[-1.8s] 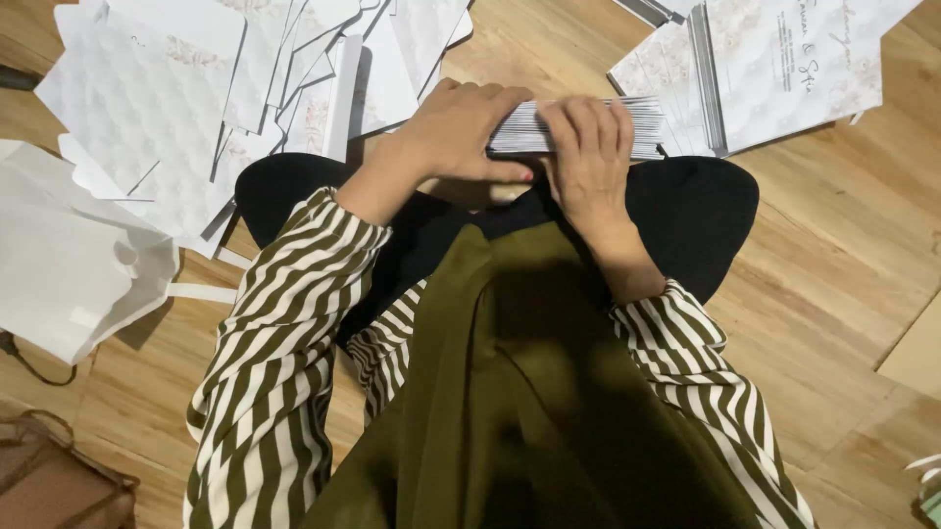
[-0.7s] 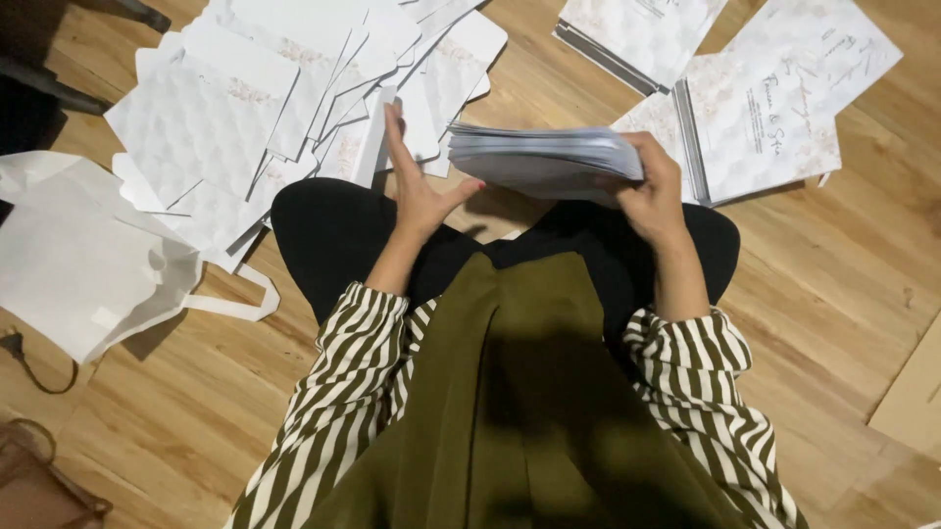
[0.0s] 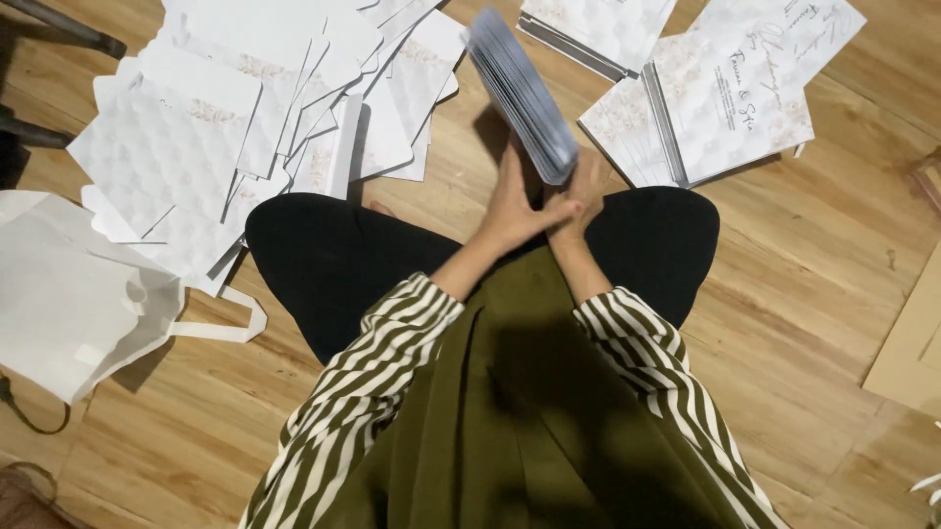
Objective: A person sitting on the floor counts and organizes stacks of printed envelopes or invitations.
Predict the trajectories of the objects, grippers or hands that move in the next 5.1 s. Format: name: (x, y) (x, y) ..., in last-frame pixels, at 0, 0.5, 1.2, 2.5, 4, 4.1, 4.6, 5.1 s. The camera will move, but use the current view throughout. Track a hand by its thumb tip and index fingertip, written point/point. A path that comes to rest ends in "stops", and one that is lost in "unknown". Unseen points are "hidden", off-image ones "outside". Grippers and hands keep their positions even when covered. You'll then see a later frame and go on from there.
stack of white patterned invitation envelopes: (522, 100) (550, 161) (537, 173) (526, 148) stops
left hand: (593, 207)/(524, 120) (505, 196)/(503, 166) (477, 189)/(488, 184) (522, 143)/(503, 127) (519, 154)/(490, 136) (513, 148)/(494, 133) (518, 153)/(497, 134) (517, 157)/(497, 133)
right hand: (545, 162)/(567, 148) (559, 168)/(674, 126) (592, 183)/(599, 175) (537, 172)/(596, 118) (548, 158)/(600, 117) stops

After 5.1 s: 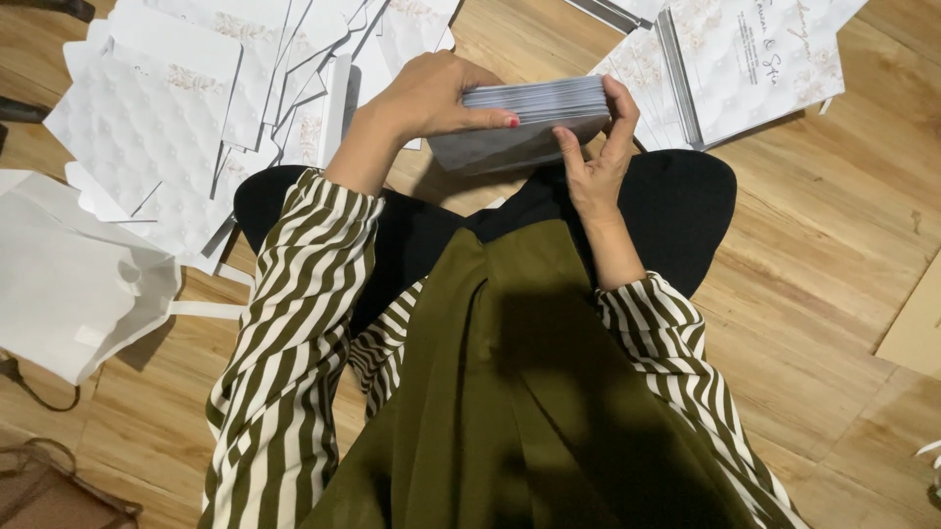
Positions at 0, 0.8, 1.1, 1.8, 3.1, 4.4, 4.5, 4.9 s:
stack of white patterned invitation envelopes: (522, 122) (518, 125) (517, 132) stops
left hand: (514, 129)/(492, 101) (498, 102)/(487, 89) (502, 100)/(489, 91) (496, 113)/(482, 116) (496, 124)/(488, 121) (483, 132)/(497, 109) (482, 136)/(499, 107) (474, 140)/(492, 109)
right hand: (552, 127)/(607, 81) (499, 180)/(515, 139) (512, 183)/(508, 180) (499, 184)/(518, 178) (507, 176)/(508, 163) (506, 187)/(505, 170) stops

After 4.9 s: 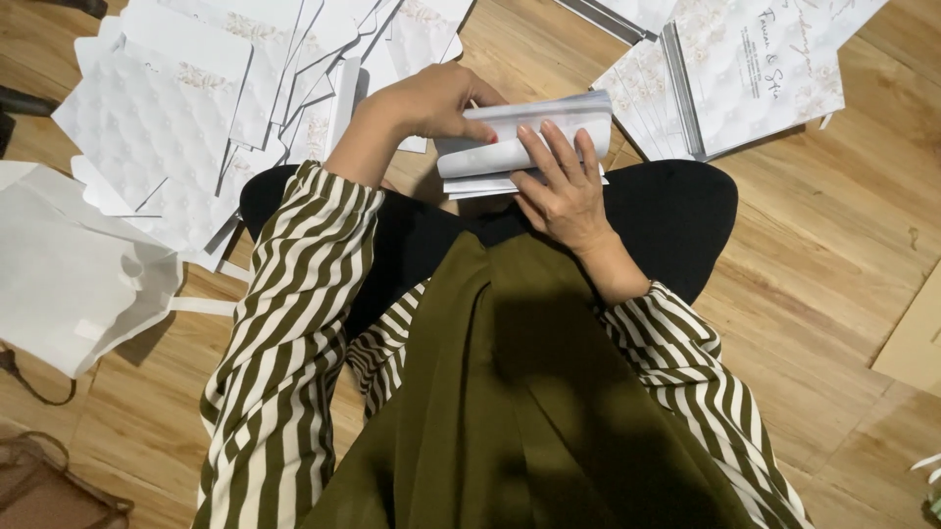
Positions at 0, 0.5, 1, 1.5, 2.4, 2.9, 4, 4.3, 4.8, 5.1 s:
left hand: (481, 144)/(500, 114) (501, 106)/(484, 107) (494, 139)/(498, 132) (490, 130)/(487, 128) (482, 91)/(476, 73) (488, 136)/(489, 131) (481, 98)/(473, 102) (480, 127)/(472, 133) (479, 79)/(480, 69) (484, 94)/(481, 86)
right hand: (513, 187)/(514, 174) (519, 184)/(519, 179) (511, 190)/(515, 178) (510, 193)/(511, 180) (508, 202)/(512, 181) (505, 184)/(511, 180) (512, 212)/(524, 201) (501, 206)/(512, 188) (512, 215)/(516, 197) (515, 185)/(515, 185)

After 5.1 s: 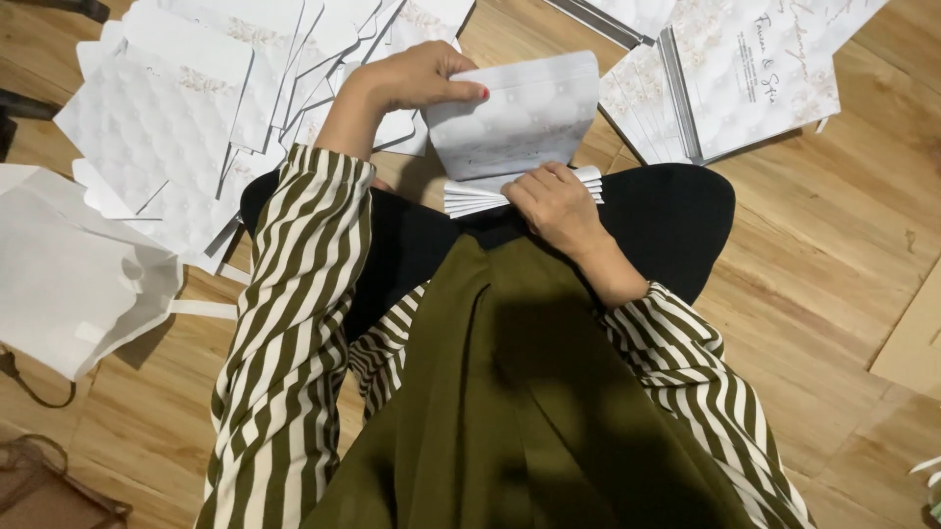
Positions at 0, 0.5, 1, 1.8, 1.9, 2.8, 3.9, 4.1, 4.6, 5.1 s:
stack of white patterned invitation envelopes: (518, 143) (514, 165) (508, 140) (513, 154) (512, 157) (511, 157) (510, 141) (509, 143) (514, 157) (513, 167)
left hand: (479, 96)/(476, 89) (479, 146)/(471, 152) (472, 84)/(467, 76) (476, 125)/(457, 137) (475, 135)/(471, 137) (470, 135)/(471, 138) (465, 90)/(472, 79) (468, 93)/(470, 85) (473, 123)/(475, 124) (472, 139)/(482, 136)
right hand: (511, 187)/(511, 187) (497, 209)/(505, 195) (500, 203)/(502, 186) (500, 193)/(496, 177) (498, 193)/(496, 178) (496, 209)/(499, 187) (508, 219)/(507, 195) (509, 215)/(499, 185) (494, 217)/(510, 193) (493, 221)/(512, 200)

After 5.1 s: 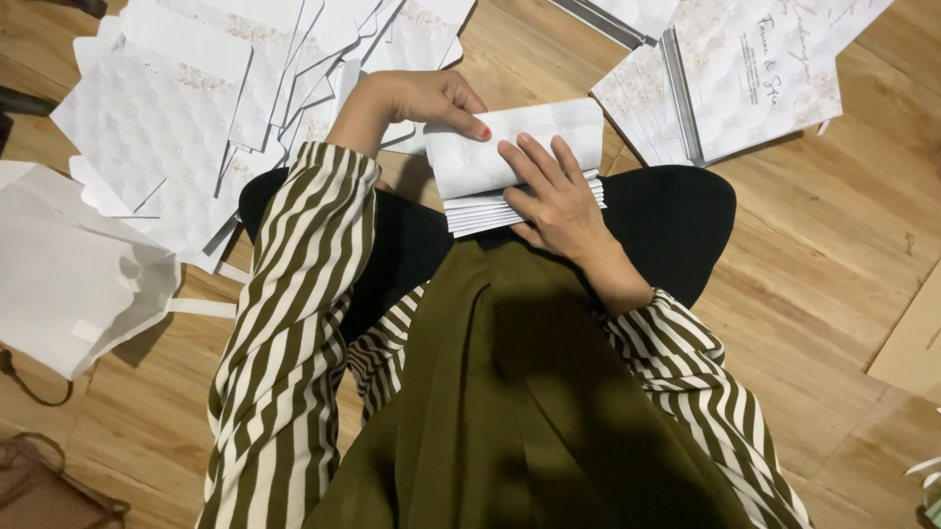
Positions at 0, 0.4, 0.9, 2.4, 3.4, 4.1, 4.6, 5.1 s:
stack of white patterned invitation envelopes: (518, 166) (516, 148) (518, 162) (511, 140) stops
left hand: (476, 138)/(486, 135) (470, 89)/(471, 95) (476, 142)/(479, 141) (453, 84)/(467, 68) (464, 95)/(469, 93) (465, 105)/(469, 101) (466, 113)/(470, 109) (464, 104)/(471, 104)
right hand: (497, 220)/(516, 200) (505, 209)/(499, 181) (504, 202)/(508, 186) (511, 220)/(508, 195) (512, 213)/(513, 183) (512, 214)/(512, 187) (493, 227)/(508, 195) (503, 190)/(507, 184)

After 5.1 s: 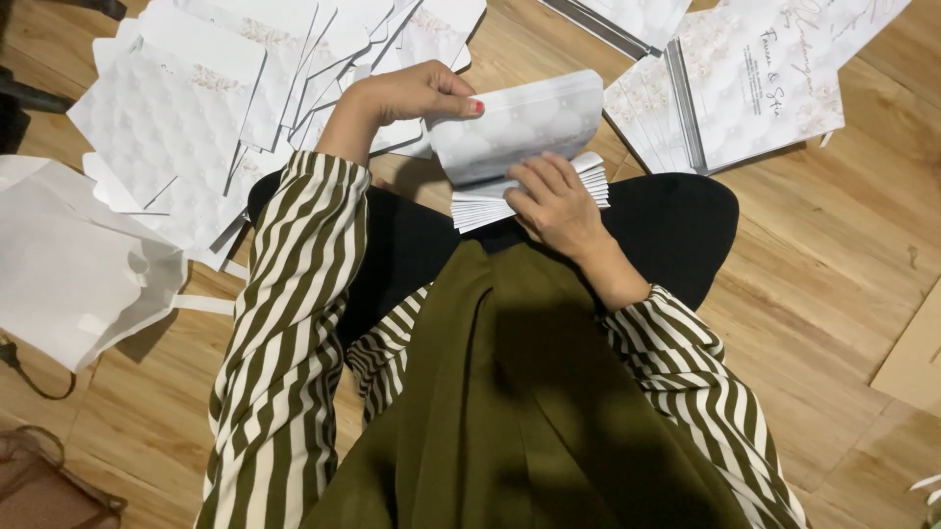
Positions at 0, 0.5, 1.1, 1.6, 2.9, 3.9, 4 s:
left hand: (474, 112)/(482, 112) (477, 154)/(484, 153) (462, 91)/(463, 93) (481, 138)/(472, 147) (463, 98)/(458, 103) (475, 145)/(473, 155) (475, 144)/(473, 154)
right hand: (510, 197)/(514, 192) (503, 221)/(511, 194) (517, 223)/(513, 197) (497, 210)/(504, 187) (511, 223)/(506, 188) (492, 225)/(503, 189) (493, 225)/(502, 189)

